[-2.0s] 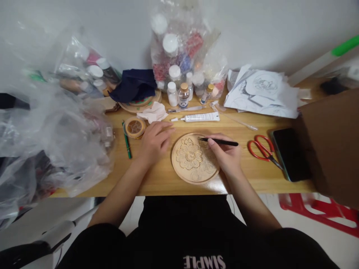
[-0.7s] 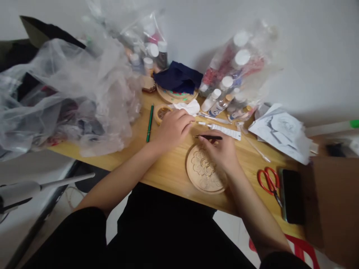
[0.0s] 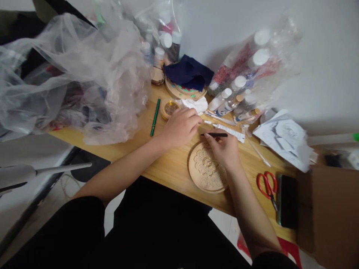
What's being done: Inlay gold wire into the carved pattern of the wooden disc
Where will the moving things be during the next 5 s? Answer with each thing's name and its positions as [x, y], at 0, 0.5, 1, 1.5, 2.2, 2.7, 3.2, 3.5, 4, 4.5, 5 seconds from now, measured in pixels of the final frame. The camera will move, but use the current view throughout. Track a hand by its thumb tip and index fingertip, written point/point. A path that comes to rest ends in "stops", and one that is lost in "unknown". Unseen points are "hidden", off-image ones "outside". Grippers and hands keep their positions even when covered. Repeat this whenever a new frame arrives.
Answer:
black tweezers: [215, 135] [221, 144] [221, 144] [240, 142] [241, 148] [267, 194] [274, 230] [276, 226] [269, 217] [268, 201] [243, 175]
small piece of gold wire: hidden hidden hidden hidden hidden [211, 168] [235, 188] [237, 185] [232, 181] [229, 179] [217, 168]
left hand: [195, 123]/[199, 125] [201, 139]/[200, 139] [202, 138]/[200, 140] [203, 136]/[200, 140] [208, 145]/[209, 147] [204, 173]/[206, 174] [230, 183]/[231, 186] [233, 181]/[235, 186] [227, 176]/[231, 182] [223, 176]/[229, 182] [194, 162]/[198, 160]
right hand: [206, 134]/[203, 134] [211, 141]/[208, 141] [211, 142]/[206, 142] [229, 138]/[225, 138] [232, 143]/[228, 143] [245, 186]/[246, 183] [245, 208]/[251, 210] [245, 205]/[253, 207] [239, 200]/[247, 197] [239, 190]/[246, 187] [228, 171]/[230, 169]

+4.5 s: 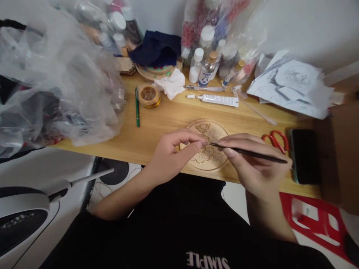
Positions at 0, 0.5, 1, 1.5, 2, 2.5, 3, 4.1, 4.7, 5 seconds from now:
black tweezers: [248, 152] [229, 137] [207, 133] [207, 151] [208, 156] [216, 151] [214, 151] [211, 149] [203, 137] [203, 138]
small piece of gold wire: [207, 143] [202, 137] [187, 135] [185, 140] [188, 142] [189, 140] [188, 140] [187, 141] [187, 133] [187, 134]
left hand: [202, 142]/[209, 146] [178, 138]/[182, 136] [179, 143]/[183, 135] [184, 140]/[186, 139] [185, 140]/[185, 143] [183, 137]/[186, 140] [183, 138]/[186, 141] [183, 141]/[185, 140] [179, 141]/[182, 135] [179, 141]/[181, 135]
right hand: [222, 151]/[220, 144] [214, 137]/[214, 134] [196, 133]/[195, 132] [196, 151]/[187, 144] [197, 152]/[189, 146] [200, 151]/[193, 144] [200, 151]/[192, 144] [198, 149]/[190, 143] [194, 137]/[191, 134] [193, 138]/[190, 135]

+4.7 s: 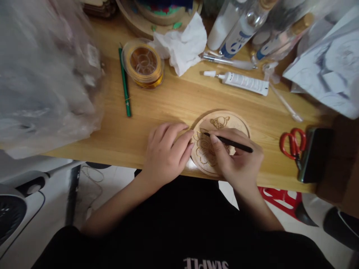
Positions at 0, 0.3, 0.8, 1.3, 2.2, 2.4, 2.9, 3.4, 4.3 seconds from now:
black tweezers: [228, 142] [228, 143] [229, 144] [228, 142] [230, 141] [231, 142] [232, 141] [234, 141] [275, 136]
left hand: [191, 142]/[194, 134] [190, 142]/[194, 134] [189, 141]/[192, 133] [189, 141]/[192, 132] [196, 147]/[199, 132] [194, 145]/[198, 129] [190, 144]/[197, 129] [201, 151]/[202, 132] [194, 154]/[200, 134]
right hand: [213, 138]/[209, 135] [212, 140]/[209, 137] [212, 142]/[207, 138] [212, 141]/[207, 137] [213, 142]/[209, 135] [213, 143]/[209, 134] [215, 141]/[210, 132] [215, 141]/[211, 133] [255, 130]/[258, 127]

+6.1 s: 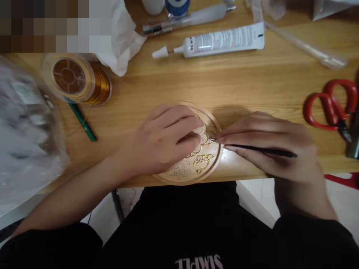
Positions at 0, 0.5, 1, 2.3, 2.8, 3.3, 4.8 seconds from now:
black tweezers: [254, 148] [255, 145] [256, 142] [255, 144] [261, 144] [258, 143] [279, 166]
round wooden disc with flower pattern: [184, 144] [184, 144] [184, 144] [184, 144] [184, 144] [184, 144] [192, 156]
left hand: [197, 140]/[197, 142] [198, 134]/[203, 134] [203, 137]/[206, 135] [203, 136]/[205, 136] [201, 141]/[201, 138] [207, 138]/[204, 141] [169, 118]/[181, 104]
right hand: [226, 150]/[218, 148] [225, 147]/[217, 145] [224, 145]/[217, 142] [225, 146]/[220, 144] [228, 146]/[222, 143] [226, 144]/[221, 144] [249, 154]/[249, 148]

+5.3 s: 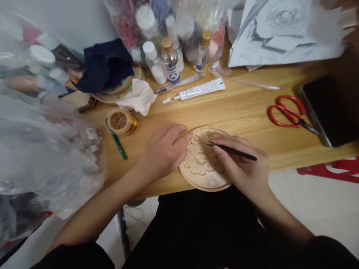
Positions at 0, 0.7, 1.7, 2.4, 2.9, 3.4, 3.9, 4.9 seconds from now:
black tweezers: [232, 151] [214, 146] [209, 148] [204, 155] [208, 153] stops
round wooden disc with flower pattern: [207, 158] [205, 156] [214, 150] stops
left hand: [185, 145]/[192, 136] [188, 142]/[190, 140] [185, 163]/[188, 145] [190, 161]/[190, 147] [186, 161]/[185, 143] [185, 160]/[185, 142] [185, 159]/[186, 143] [186, 159]/[188, 144]
right hand: [216, 149]/[213, 142] [202, 145]/[195, 139] [196, 149]/[191, 148] [193, 150]/[188, 149] [196, 150]/[190, 148] stops

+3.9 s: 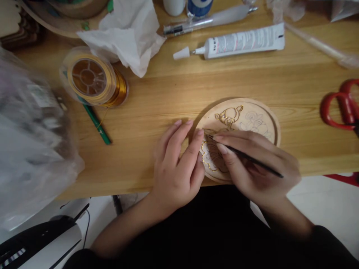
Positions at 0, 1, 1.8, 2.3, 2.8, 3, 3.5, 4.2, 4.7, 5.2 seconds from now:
black tweezers: [246, 157] [246, 156] [241, 162] [240, 160] [242, 159] [240, 161] [241, 158] [245, 159] [243, 161] hidden
left hand: [197, 155]/[204, 133] [197, 155]/[204, 134] [202, 152]/[203, 133] [200, 156]/[204, 133] [199, 155]/[204, 134] [198, 155]/[204, 133] [196, 156]/[204, 134] [194, 156]/[205, 134] [197, 156]/[207, 134] [201, 151]/[211, 135]

